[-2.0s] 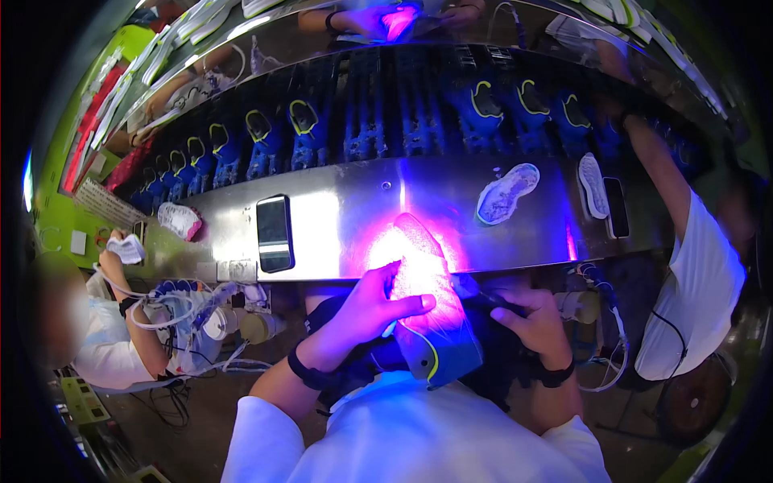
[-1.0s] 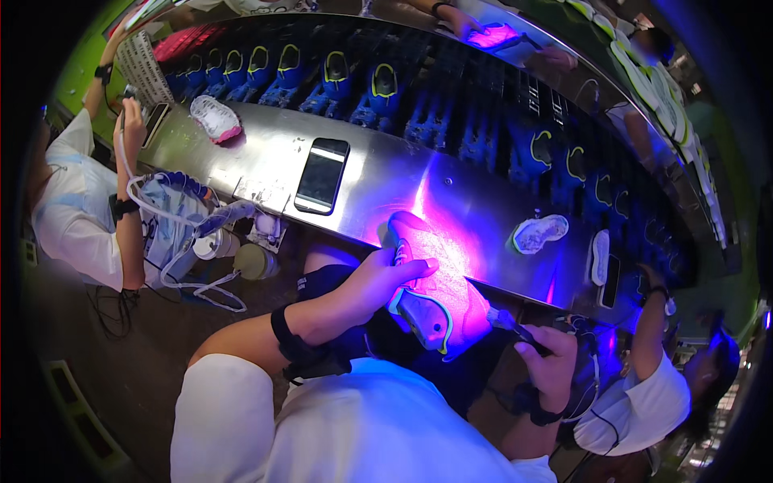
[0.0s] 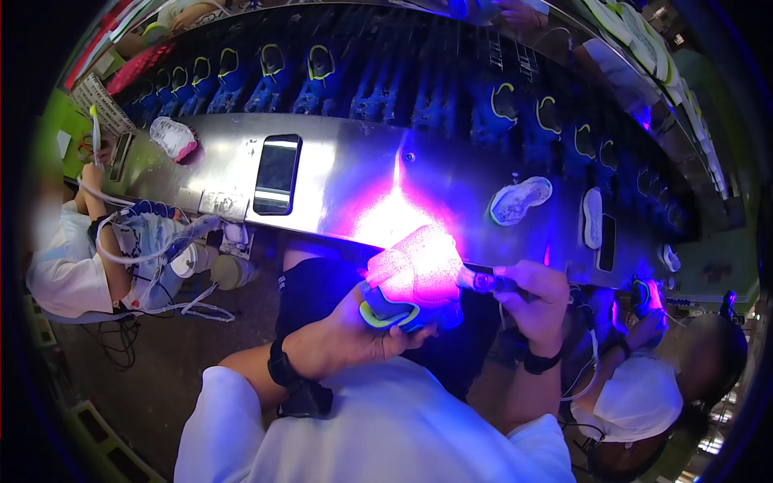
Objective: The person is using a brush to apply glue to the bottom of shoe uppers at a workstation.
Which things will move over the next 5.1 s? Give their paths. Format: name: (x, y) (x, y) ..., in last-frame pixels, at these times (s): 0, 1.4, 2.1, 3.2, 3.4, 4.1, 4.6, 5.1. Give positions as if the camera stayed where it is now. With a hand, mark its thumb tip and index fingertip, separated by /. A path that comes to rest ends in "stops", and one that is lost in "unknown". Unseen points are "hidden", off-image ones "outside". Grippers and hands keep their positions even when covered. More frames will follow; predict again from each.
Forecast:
glue brush: (490, 283) (492, 298) (516, 298) (537, 265) (536, 263) (532, 261) (523, 247) (537, 259)
blue shoe upper with lime collar: (414, 280) (468, 261) (497, 254) (419, 97) (379, 68) (368, 68) stops
blue shoe upper with lime collar: (502, 109) (502, 109) (502, 109) (502, 109) (502, 109) (502, 109) (450, 48) (541, 92)
left hand: (392, 270)/(438, 296) (428, 315)/(437, 224) (410, 262)/(440, 269) (406, 159)/(383, 113) (382, 79)/(349, 72) (478, 130)/(477, 74) (421, 97)/(420, 44) (511, 127)/(511, 76)
right hand: (496, 299)/(496, 273) (493, 315)/(499, 295) (523, 321)/(535, 288) (528, 287)/(528, 277) (527, 288)/(524, 280) (522, 277)/(523, 272) (514, 268)/(517, 251) (527, 275)/(533, 259)

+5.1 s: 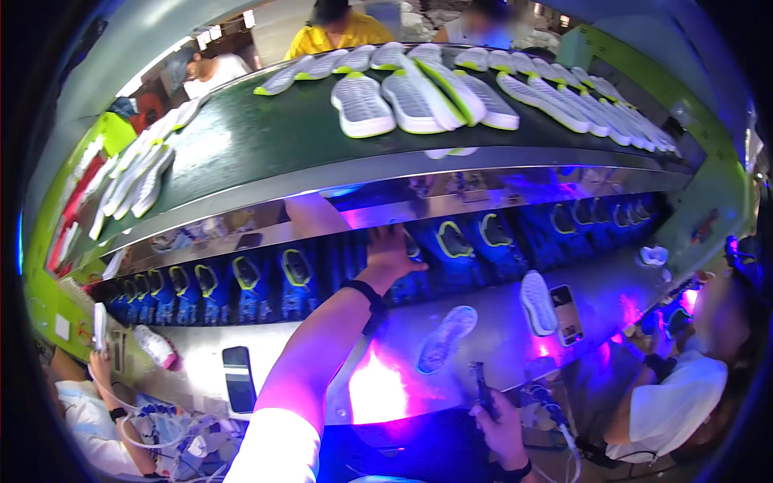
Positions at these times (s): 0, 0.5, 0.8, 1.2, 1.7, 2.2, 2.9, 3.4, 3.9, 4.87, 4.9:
glue brush: (483, 389) (469, 389) (459, 406) (443, 425) (381, 415) (394, 437) (404, 463) (425, 464) (435, 448) (394, 416) (389, 418)
blue shoe upper with lime collar: (406, 254) (360, 389) (312, 433) (291, 467) (328, 454) (332, 455) (326, 458) (331, 462) (326, 445) (302, 451) (303, 457)
left hand: (421, 271)/(400, 220) (334, 420)/(351, 384) (384, 425)/(365, 389) (354, 453)/(330, 413) outside/(349, 467) outside/(353, 468) outside/(353, 458) (379, 473)/(365, 443) (390, 442)/(358, 406) (347, 463)/(320, 412) (350, 469)/(321, 421)
right hand: (475, 408)/(480, 390) (465, 409)/(467, 388) (454, 428)/(456, 404) (441, 444)/(444, 420) (391, 433)/(390, 413) (397, 455)/(397, 434) (411, 479)/(403, 459) (427, 480)/(423, 458) (435, 466)/(438, 444) (404, 439)/(401, 412) (401, 440)/(397, 413)

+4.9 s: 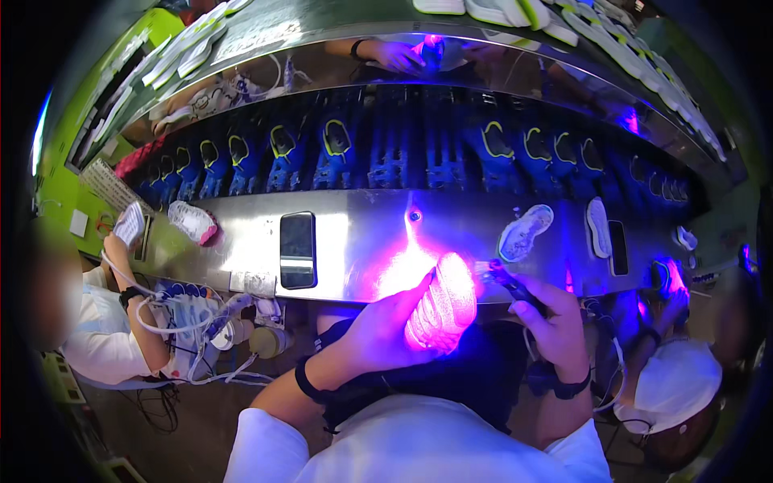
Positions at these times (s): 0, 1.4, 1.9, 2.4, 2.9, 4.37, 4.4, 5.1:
glue brush: (506, 280) (503, 348) (503, 359) (504, 334) (504, 324) (548, 300) (549, 300) (530, 295)
blue shoe upper with lime collar: (440, 307) (439, 322) (417, 337) (429, 340) (438, 332) (366, 166) (367, 168) (391, 146)
blue shoe upper with lime collar: (496, 147) (496, 147) (496, 147) (496, 147) (496, 147) (496, 147) (496, 147) (440, 124)
left hand: (443, 346)/(441, 273) (447, 337)/(427, 289) (412, 327)/(415, 304) (399, 320)/(432, 328) (409, 316)/(464, 334) (390, 137)/(371, 122) (397, 137)/(378, 117) (425, 167)/(409, 116)
right hand: (515, 306)/(514, 275) (513, 366)/(507, 343) (511, 380)/(507, 355) (520, 349)/(514, 322) (505, 342)/(502, 318) (540, 320)/(542, 304) (540, 319)/(542, 304) (525, 312)/(524, 296)

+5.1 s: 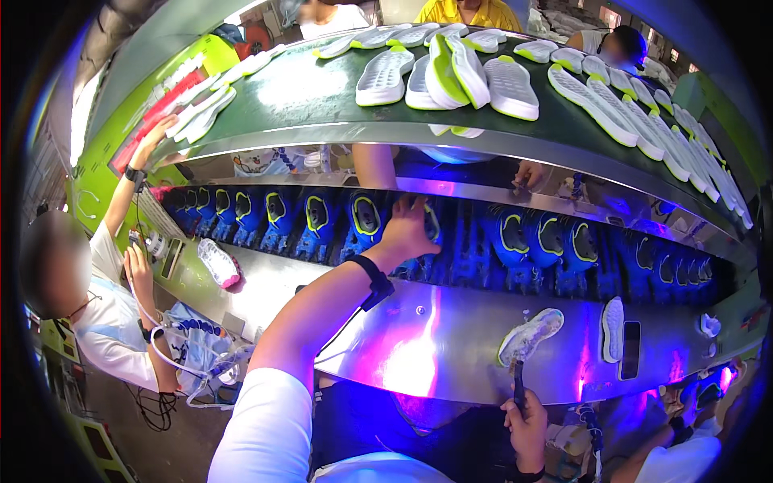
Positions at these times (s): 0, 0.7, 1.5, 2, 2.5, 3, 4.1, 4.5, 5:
glue brush: (518, 386) (535, 394) (532, 403) (463, 390) (453, 396) (452, 443) (487, 448) (505, 422) (516, 390)
blue shoe upper with lime collar: (423, 227) (487, 249) (426, 390) (390, 400) (398, 405) (400, 405) (427, 400) (427, 381) (421, 357)
left hand: (434, 249)/(423, 196) (493, 279)/(488, 224) (439, 382)/(454, 363) (414, 443)/(404, 403) (394, 445)/(406, 426) (400, 447)/(411, 425) (450, 424)/(452, 383) (465, 401)/(458, 355) (462, 388)/(459, 326)
right hand: (509, 403)/(512, 387) (522, 411)/(527, 398) (521, 420)/(532, 396) (470, 413)/(474, 391) (455, 414)/(462, 392) (451, 460)/(454, 440) (476, 467)/(481, 443) (503, 442)/(513, 416) (511, 402)/(516, 377)

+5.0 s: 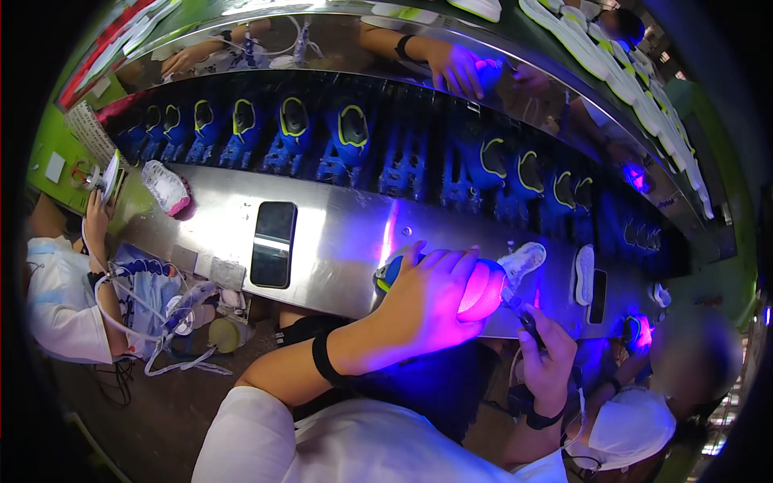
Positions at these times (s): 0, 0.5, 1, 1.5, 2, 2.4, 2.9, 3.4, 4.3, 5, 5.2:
glue brush: (527, 322) (498, 316) (496, 336) (480, 353) (484, 369) (483, 372) (489, 392) (485, 358) (468, 348) (528, 326) (527, 319)
blue shoe upper with lime collar: (444, 285) (427, 315) (436, 351) (430, 351) (426, 342) (413, 347) (405, 370) (415, 355) (409, 290) (358, 152) (360, 138)
left hand: (475, 320)/(475, 251) (411, 353)/(422, 280) (426, 400)/(439, 320) (437, 370)/(409, 316) (431, 352)/(399, 299) (418, 352)/(400, 294) (387, 347)/(404, 353) (391, 337)/(435, 361) (415, 299)/(403, 231) (375, 123)/(361, 111) (451, 172)/(452, 124)
right hand: (520, 335)/(527, 308) (498, 344)/(505, 314) (498, 359)/(502, 329) (479, 373)/(481, 346) (491, 387)/(487, 363) (492, 391)/(487, 366) (492, 409)/(496, 383) (494, 375)/(495, 350) (471, 367)/(474, 337) (520, 343)/(516, 340) (518, 340)/(521, 327)

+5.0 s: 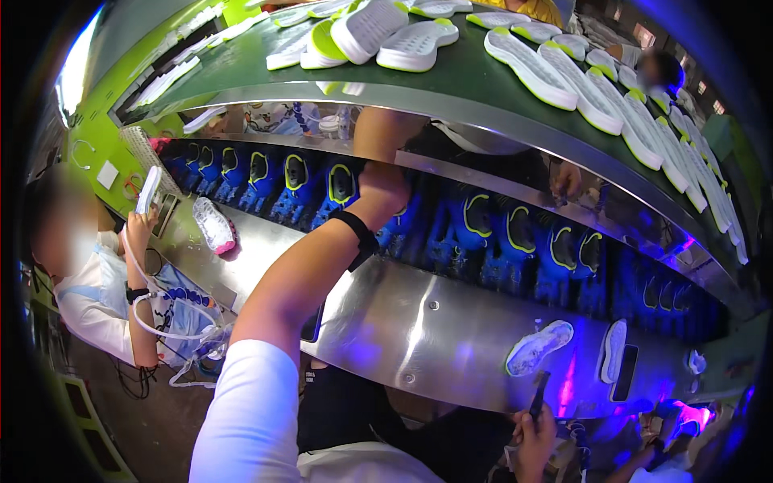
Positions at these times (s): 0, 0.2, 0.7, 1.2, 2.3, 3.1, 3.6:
glue brush: (537, 397) (538, 390) (526, 385) (526, 397) (488, 400) (453, 406) (453, 417)
blue shoe upper with lime collar: (391, 213) (374, 251) stops
blue shoe upper with lime collar: (476, 221) (476, 221) (448, 214) (499, 228) (394, 408) (396, 403) (396, 401)
left hand: (411, 184)/(398, 171) (480, 239)/(483, 190) (454, 232)/(446, 178) (494, 248)/(492, 191) (420, 423)/(411, 373) unknown
right hand: (526, 413)/(524, 409) (525, 410)/(532, 397) (515, 406)/(520, 390) (512, 415)/(520, 400) (484, 419)/(494, 397) (448, 423)/(455, 401) (452, 432)/(457, 411)

